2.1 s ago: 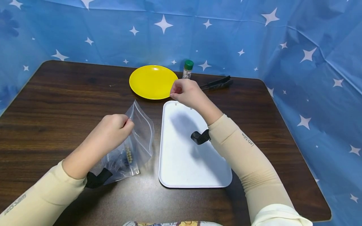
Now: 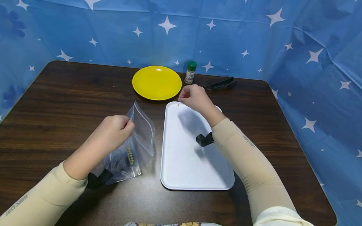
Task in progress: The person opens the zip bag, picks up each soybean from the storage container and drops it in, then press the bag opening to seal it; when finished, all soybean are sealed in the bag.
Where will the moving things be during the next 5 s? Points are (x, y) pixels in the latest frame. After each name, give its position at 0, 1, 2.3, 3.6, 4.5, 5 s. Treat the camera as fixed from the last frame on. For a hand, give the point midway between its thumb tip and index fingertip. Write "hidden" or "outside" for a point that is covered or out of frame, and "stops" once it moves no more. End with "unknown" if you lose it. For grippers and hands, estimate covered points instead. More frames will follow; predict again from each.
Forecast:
soybean: (178, 105) (178, 105) (178, 105) (174, 100) (134, 114) hidden
right hand: (176, 102) (140, 122) (176, 101) (170, 100) (136, 114) (133, 122)

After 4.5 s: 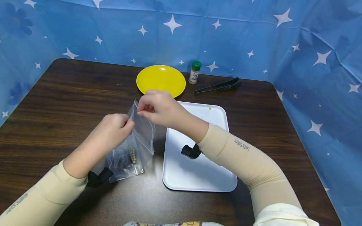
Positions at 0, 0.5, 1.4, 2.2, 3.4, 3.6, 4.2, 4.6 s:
soybean: (210, 109) (210, 109) (210, 109) (210, 109) (207, 101) (199, 91) (153, 103) (140, 123)
right hand: (139, 114) (137, 121) (182, 96) (204, 105) (201, 101) (193, 93) (152, 103) (140, 120)

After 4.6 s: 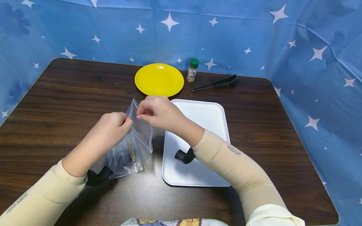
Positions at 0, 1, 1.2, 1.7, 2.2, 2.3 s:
left hand: (128, 124) (128, 124) (125, 124) (122, 105) (125, 107) (122, 104)
right hand: (138, 117) (151, 150) (151, 150) (154, 153) (159, 148) (160, 145)

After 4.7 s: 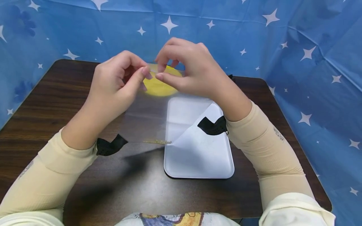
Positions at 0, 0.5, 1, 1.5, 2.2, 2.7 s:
clear plastic zip bag: hidden (159, 111) (162, 108) (162, 108) (166, 106) (163, 104)

